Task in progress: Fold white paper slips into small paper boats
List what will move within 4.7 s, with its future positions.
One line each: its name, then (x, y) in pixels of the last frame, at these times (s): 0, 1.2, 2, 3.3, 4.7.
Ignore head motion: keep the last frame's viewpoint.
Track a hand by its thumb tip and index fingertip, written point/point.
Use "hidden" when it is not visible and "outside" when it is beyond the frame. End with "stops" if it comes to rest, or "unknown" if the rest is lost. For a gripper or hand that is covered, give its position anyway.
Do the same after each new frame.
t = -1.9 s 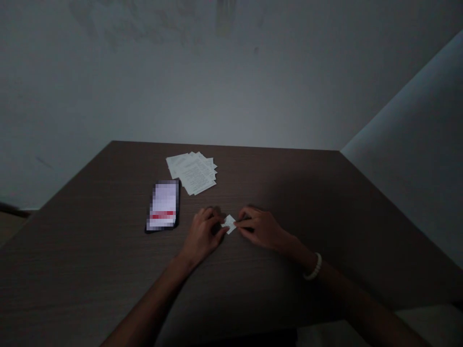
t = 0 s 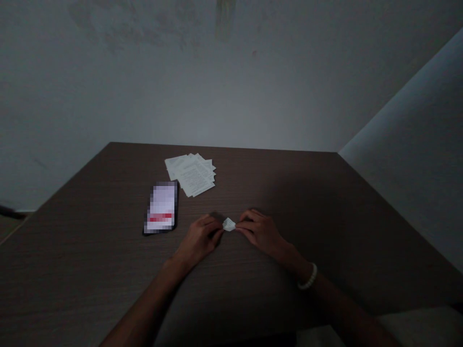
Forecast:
left hand: (223, 229)/(226, 231) (228, 224)/(225, 230) (227, 224)/(221, 229) (226, 237)/(239, 227) (226, 241)/(236, 233)

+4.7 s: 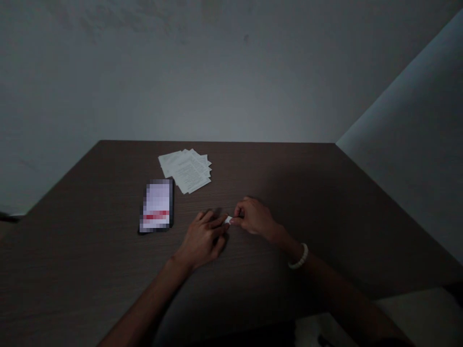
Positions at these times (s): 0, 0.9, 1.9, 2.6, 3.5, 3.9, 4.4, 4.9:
left hand: (224, 236)/(233, 228) (223, 236)/(234, 222) (223, 234)/(230, 225) (224, 235)/(234, 223) (225, 233)/(233, 223) (226, 232)/(232, 223) (227, 221)/(232, 216) (227, 218)/(233, 213)
right hand: (231, 222)/(236, 218) (243, 217)/(236, 218) (245, 225)/(235, 216) (242, 225)/(235, 216) (243, 226)/(235, 217) (244, 224)/(238, 220) (244, 222)/(239, 216) (244, 218)/(240, 217)

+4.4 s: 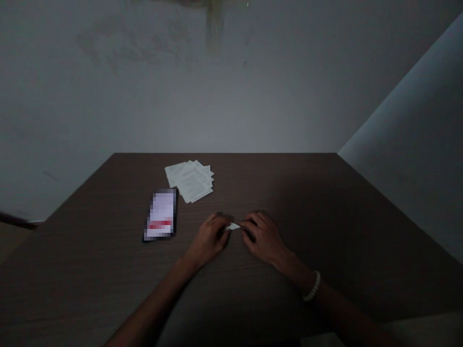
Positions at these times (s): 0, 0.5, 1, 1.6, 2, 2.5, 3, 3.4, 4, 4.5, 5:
left hand: (228, 230)/(233, 226) (228, 228)/(234, 223) (227, 224)/(233, 224) (227, 222)/(232, 223) (229, 222)/(232, 223) (232, 221)/(234, 223) (232, 221)/(237, 221) (230, 224)/(241, 220) (229, 225)/(240, 222) (230, 228)/(239, 228) (234, 229)/(238, 224)
right hand: (244, 232)/(240, 226) (244, 228)/(240, 227) (244, 223)/(241, 224) (233, 224)/(233, 223) (233, 224)/(233, 223) (236, 221)/(233, 221) (238, 220)/(234, 221) (239, 222)/(233, 220) (241, 225)/(229, 225) (242, 227)/(232, 226) (244, 229)/(232, 225)

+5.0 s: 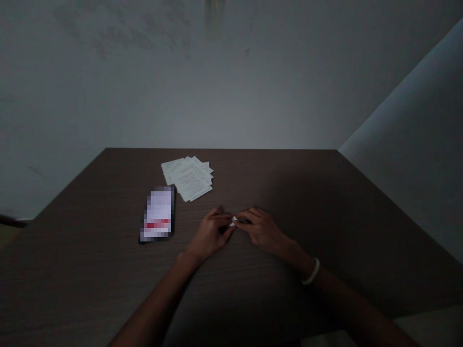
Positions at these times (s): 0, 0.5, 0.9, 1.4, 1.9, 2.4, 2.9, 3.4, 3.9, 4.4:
left hand: (234, 228)/(239, 223) (233, 226)/(234, 219) (232, 227)/(235, 220) (233, 223)/(235, 224) (234, 220)/(236, 219) (233, 220)/(236, 222) (234, 220)/(235, 220) (231, 217)/(233, 218) (232, 220)/(234, 220) (230, 223)/(235, 224)
right hand: (245, 227)/(233, 224) (248, 226)/(233, 225) (239, 220)/(236, 219) (238, 220)/(239, 223) (238, 218)/(238, 221) (236, 219)/(237, 222) (236, 217)/(237, 222) (235, 218)/(236, 219) (237, 217)/(238, 218) (237, 222)/(235, 223)

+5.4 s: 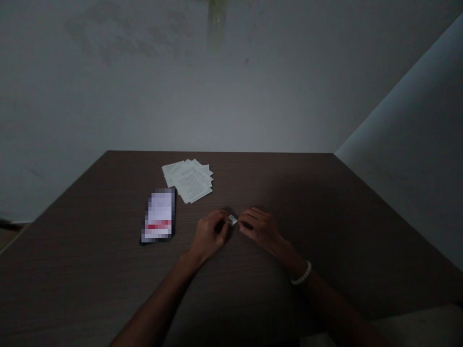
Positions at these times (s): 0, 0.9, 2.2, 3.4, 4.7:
right hand: (242, 222)/(240, 225) (236, 223)/(236, 225) (238, 218)/(234, 215) (239, 224)/(235, 224) (235, 225)/(234, 226)

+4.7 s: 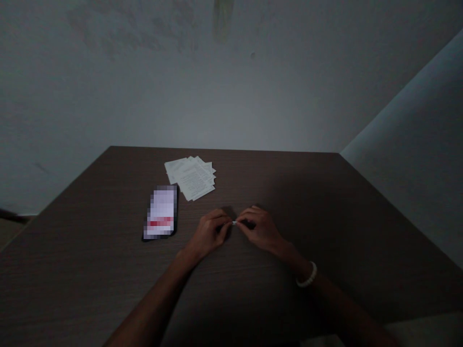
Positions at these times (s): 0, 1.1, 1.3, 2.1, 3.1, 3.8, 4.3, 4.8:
left hand: (231, 223)/(235, 227) (231, 222)/(234, 226) (232, 221)/(234, 227) (231, 219)/(233, 226) (234, 230)/(234, 233) (236, 228)/(239, 224) (235, 239)/(234, 235) (230, 230)/(233, 228)
right hand: (237, 223)/(236, 225) (246, 221)/(243, 221) (241, 220)/(240, 222) (240, 217)/(239, 220) (239, 211)/(240, 212) (241, 218)/(239, 219) (240, 217)/(238, 220) (242, 223)/(241, 217)

